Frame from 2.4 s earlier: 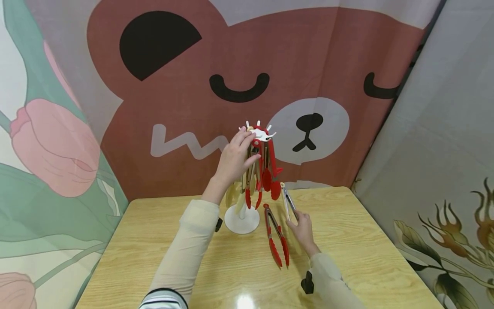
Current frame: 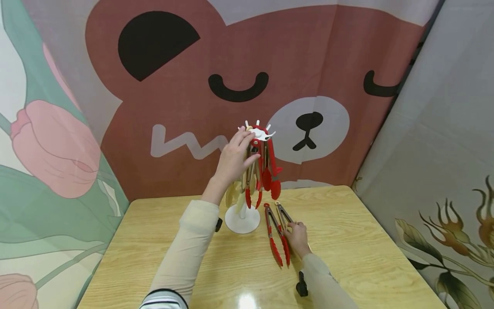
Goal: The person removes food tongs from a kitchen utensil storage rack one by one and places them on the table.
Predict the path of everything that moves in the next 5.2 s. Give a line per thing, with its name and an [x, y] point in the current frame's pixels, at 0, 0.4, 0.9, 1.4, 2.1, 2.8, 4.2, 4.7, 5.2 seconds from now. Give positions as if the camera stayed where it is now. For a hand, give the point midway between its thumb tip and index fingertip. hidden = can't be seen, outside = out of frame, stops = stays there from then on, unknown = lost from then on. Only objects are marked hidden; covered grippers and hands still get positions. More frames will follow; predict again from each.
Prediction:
right hand: [288, 229] [287, 229] [289, 224] [290, 217] [291, 199] [288, 190] [284, 188] [284, 194] [284, 196]

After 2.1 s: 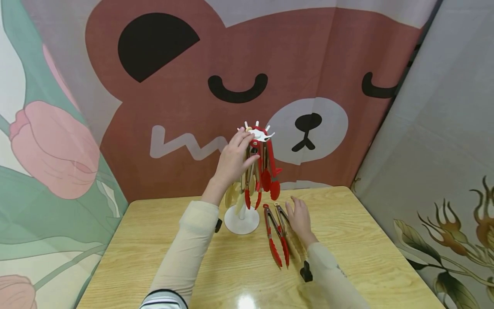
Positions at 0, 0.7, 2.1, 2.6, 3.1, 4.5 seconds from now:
right hand: [291, 200] [287, 190] [283, 188] [284, 194] [283, 197] [283, 201]

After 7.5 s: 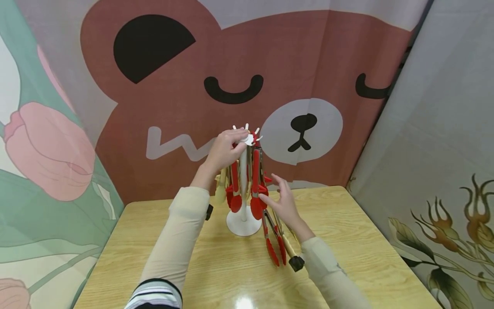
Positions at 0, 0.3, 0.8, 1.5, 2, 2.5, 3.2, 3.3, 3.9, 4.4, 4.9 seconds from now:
red silicone tongs with round tips: [257, 179] [257, 179] [258, 180] [262, 182] [264, 183] [266, 182] [271, 181] [272, 180] [278, 183] [285, 190] [289, 198]
right hand: [267, 185] [263, 183] [261, 183] [267, 184] [269, 185] [270, 184] [274, 181] [275, 181] [282, 185] [288, 192] [291, 199]

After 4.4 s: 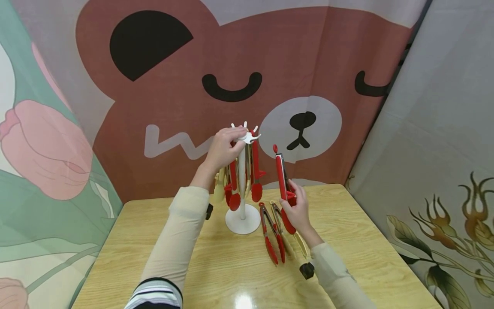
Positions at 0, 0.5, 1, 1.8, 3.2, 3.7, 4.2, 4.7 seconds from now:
red silicone tongs with round tips: [284, 189] [288, 197] [292, 201] [298, 208] [300, 216] [301, 220] stops
right hand: [287, 191] [290, 197] [293, 200] [297, 212] [297, 219] stops

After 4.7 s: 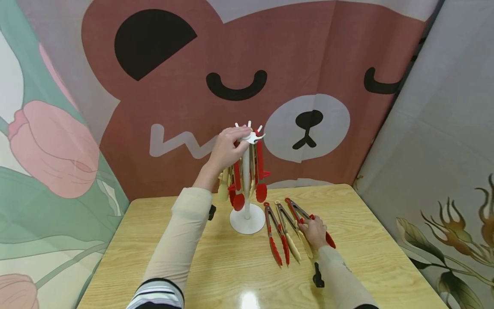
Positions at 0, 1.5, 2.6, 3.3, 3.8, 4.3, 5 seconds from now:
right hand: [303, 224] [302, 223] [301, 206] [296, 196] [289, 187] [282, 180] [272, 174]

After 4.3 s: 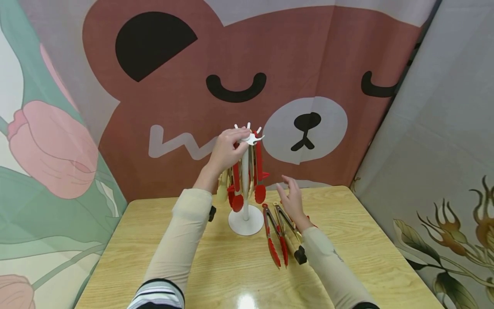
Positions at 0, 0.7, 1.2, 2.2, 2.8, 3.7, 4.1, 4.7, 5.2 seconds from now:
right hand: [281, 181] [271, 175] [264, 173] [259, 177] [261, 182] [267, 173] stops

